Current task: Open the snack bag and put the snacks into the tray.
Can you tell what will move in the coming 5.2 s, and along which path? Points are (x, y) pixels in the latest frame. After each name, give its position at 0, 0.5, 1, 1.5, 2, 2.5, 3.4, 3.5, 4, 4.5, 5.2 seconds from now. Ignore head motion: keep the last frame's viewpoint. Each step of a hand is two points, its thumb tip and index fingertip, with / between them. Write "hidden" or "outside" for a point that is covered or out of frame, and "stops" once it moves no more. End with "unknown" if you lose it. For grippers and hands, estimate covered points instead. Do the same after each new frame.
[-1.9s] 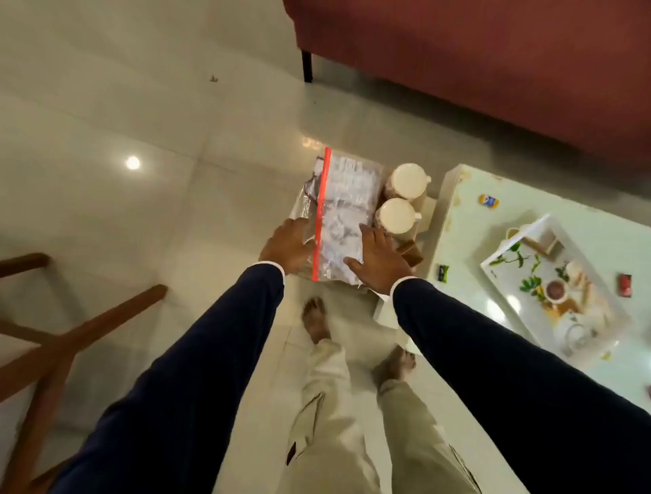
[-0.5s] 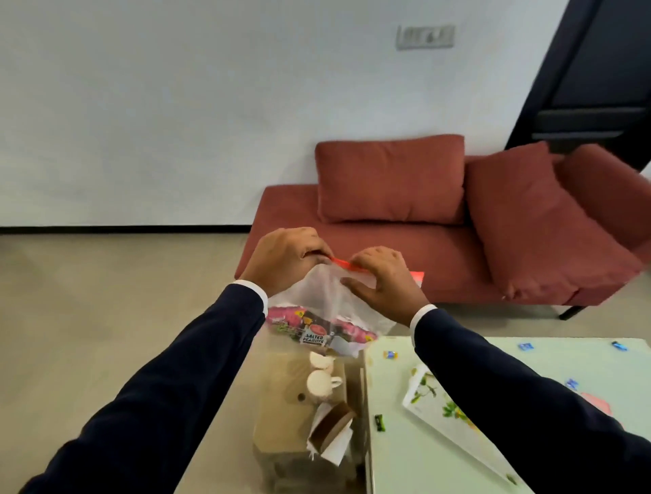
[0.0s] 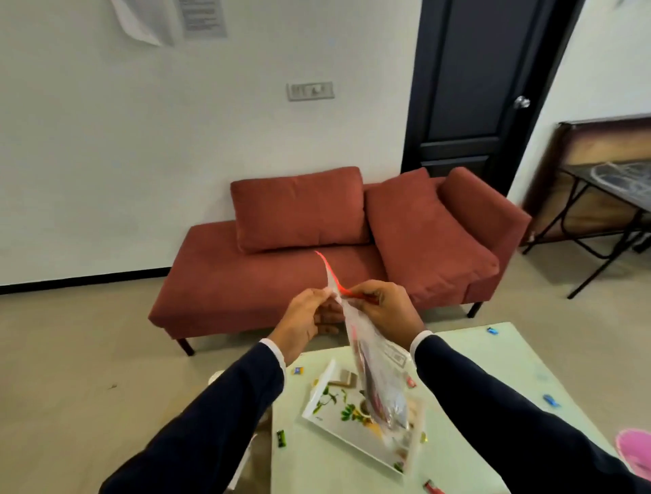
clear zip bag with red seal: (372, 351) (427, 383) (479, 373) (547, 378) (522, 371) (515, 374) (498, 373) (489, 359) (489, 350) (500, 383) (481, 397)
left hand: (329, 291)/(333, 299) (415, 327)/(420, 331) (455, 322)/(454, 325) (503, 328)/(505, 330) (495, 325)/(495, 327) (479, 330)/(486, 333) (456, 340)/(460, 345) (440, 346)/(443, 352) (462, 354)/(440, 348) (461, 339)/(454, 326) (444, 368)/(440, 348)
right hand: (353, 304)/(346, 297) (428, 336)/(421, 329) (467, 326)/(464, 324) (513, 333)/(503, 319) (506, 331)/(494, 317) (494, 332)/(482, 321) (504, 325)/(499, 323) (516, 320)/(512, 316) (506, 312)/(500, 312) (510, 354)/(498, 353) (403, 380)/(407, 388)

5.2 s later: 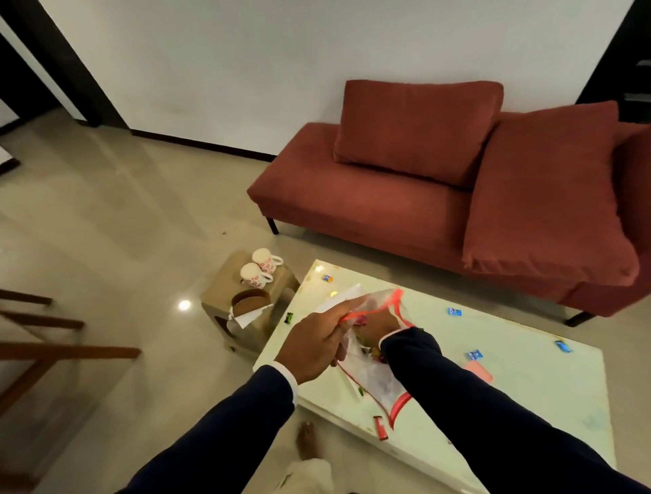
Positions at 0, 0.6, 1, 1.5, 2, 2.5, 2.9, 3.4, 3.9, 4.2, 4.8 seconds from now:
clear zip bag with red seal: (371, 359) (267, 306) (254, 290) (270, 299) (273, 297) (282, 297) (278, 302) (274, 299) (274, 294) (278, 291) (277, 286)
pink snack packet: hidden (291, 243) (317, 277) (305, 290) stops
dark salted peanuts packet: hidden hidden (249, 274) (264, 288) (269, 284) (271, 284) (288, 268) (310, 246) (340, 291) (326, 272) (326, 272)
pink snack packet: hidden (256, 304) (261, 284) (275, 296) (279, 292) (280, 292) (280, 292) (281, 292) (287, 291) (285, 287) (284, 274)
red and yellow snack packet: hidden hidden (250, 282) (262, 294) (268, 292) (270, 293) (272, 295) (275, 296) (281, 294) (279, 291) (277, 282)
left hand: (352, 314)/(366, 297) (244, 289)/(256, 288) (227, 273)/(240, 275) (241, 287)/(253, 285) (250, 285)/(260, 280) (268, 289)/(275, 281) (268, 293)/(275, 279) (251, 283)/(259, 279) (251, 277)/(259, 271) (257, 275)/(263, 270) (258, 271)/(266, 267)
right hand: (353, 317)/(355, 325) (333, 265)/(338, 260) (335, 293)/(340, 289) (323, 300)/(325, 283) (324, 313)/(339, 306) (288, 318)/(285, 317) (286, 325)/(286, 323) (334, 262)/(344, 251) (351, 291)/(346, 290) (343, 267)/(342, 258) (297, 315)/(293, 315)

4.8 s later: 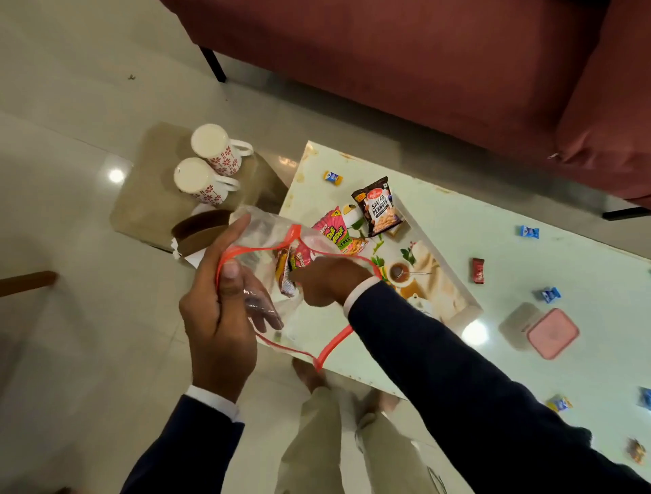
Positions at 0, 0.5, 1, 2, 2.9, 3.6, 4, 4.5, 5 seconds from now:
clear zip bag with red seal: (285, 285) (287, 289) (274, 293) (301, 286) (279, 304) (276, 290) (257, 280) (250, 288) (255, 287)
pink snack packet: (302, 258) (291, 280) (312, 271) (396, 220) stops
red and yellow snack packet: (284, 273) (269, 280) (268, 292) (302, 288) (272, 272) (390, 255) (405, 239) (358, 262) (356, 259)
left hand: (224, 257)/(241, 222) (249, 257)/(252, 221) (203, 253)/(206, 219) (229, 254)/(234, 224) (220, 271)/(232, 235) (192, 260)/(228, 262) (162, 260)/(198, 243) (167, 263)/(200, 242) (179, 260)/(213, 247)
right hand: (311, 284)/(298, 275) (304, 271)/(303, 276) (331, 286)/(326, 254) (408, 203)/(400, 184) (286, 288)/(293, 295) (410, 258)/(385, 214) (398, 242)/(405, 226) (364, 276)/(359, 247) (361, 264)/(374, 247)

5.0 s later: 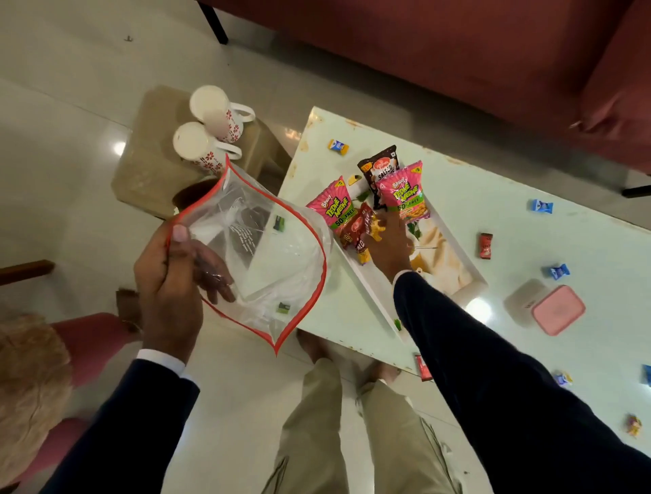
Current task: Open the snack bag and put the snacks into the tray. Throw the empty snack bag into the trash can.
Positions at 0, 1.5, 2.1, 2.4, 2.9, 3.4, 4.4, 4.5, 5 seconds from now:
clear zip bag with red seal: (254, 253) outside outside outside outside outside (644, 435) outside (649, 455)
left hand: (175, 223)/(210, 211) outside outside unknown
right hand: (365, 236)/(379, 219) outside outside outside outside outside outside outside outside

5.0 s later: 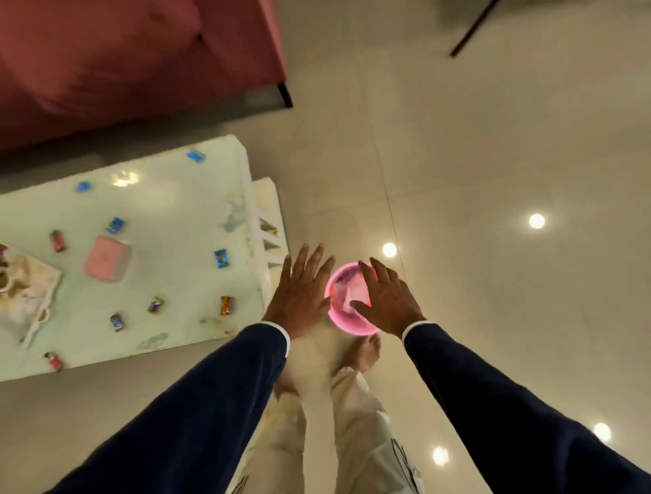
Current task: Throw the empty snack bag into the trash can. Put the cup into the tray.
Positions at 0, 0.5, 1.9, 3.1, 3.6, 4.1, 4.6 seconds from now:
left hand: (330, 292)/(330, 254) (139, 422)/(94, 361) outside outside outside outside outside
right hand: (351, 301)/(363, 262) (170, 428)/(145, 339) outside outside outside outside outside

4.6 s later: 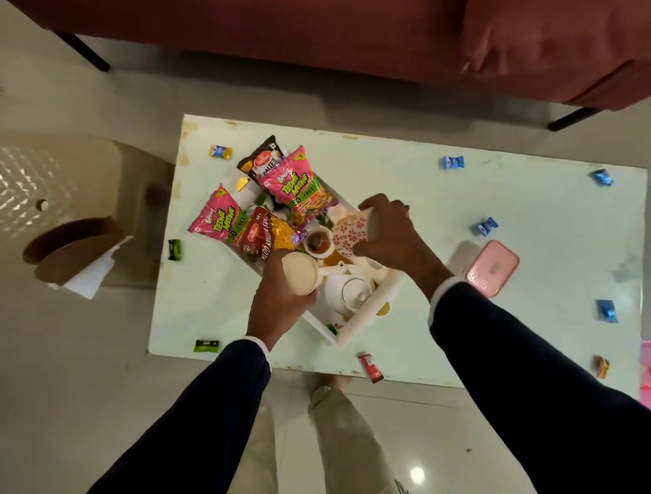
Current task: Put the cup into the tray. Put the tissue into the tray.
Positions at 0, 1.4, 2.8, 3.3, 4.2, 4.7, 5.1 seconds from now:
white floral mug: (357, 233) (325, 227) stops
brown wooden tissue holder: (71, 247) (72, 248) (26, 303) (147, 286) (321, 305) (355, 311) (358, 309)
white paper tissues: (94, 275) (93, 269) (138, 255) (256, 297) (320, 310) (358, 291) (356, 296)
left hand: (323, 290)/(292, 251) (55, 290)/(8, 263) outside (113, 313)/(105, 281) (324, 329)/(324, 298) (345, 326)/(332, 288) (349, 328)/(335, 296)
right hand: (351, 253)/(362, 210) (151, 299)/(140, 295) (98, 262)/(118, 249) (220, 287)/(216, 276) (347, 316)/(321, 302) (392, 310)/(384, 276) (385, 314)/(369, 283)

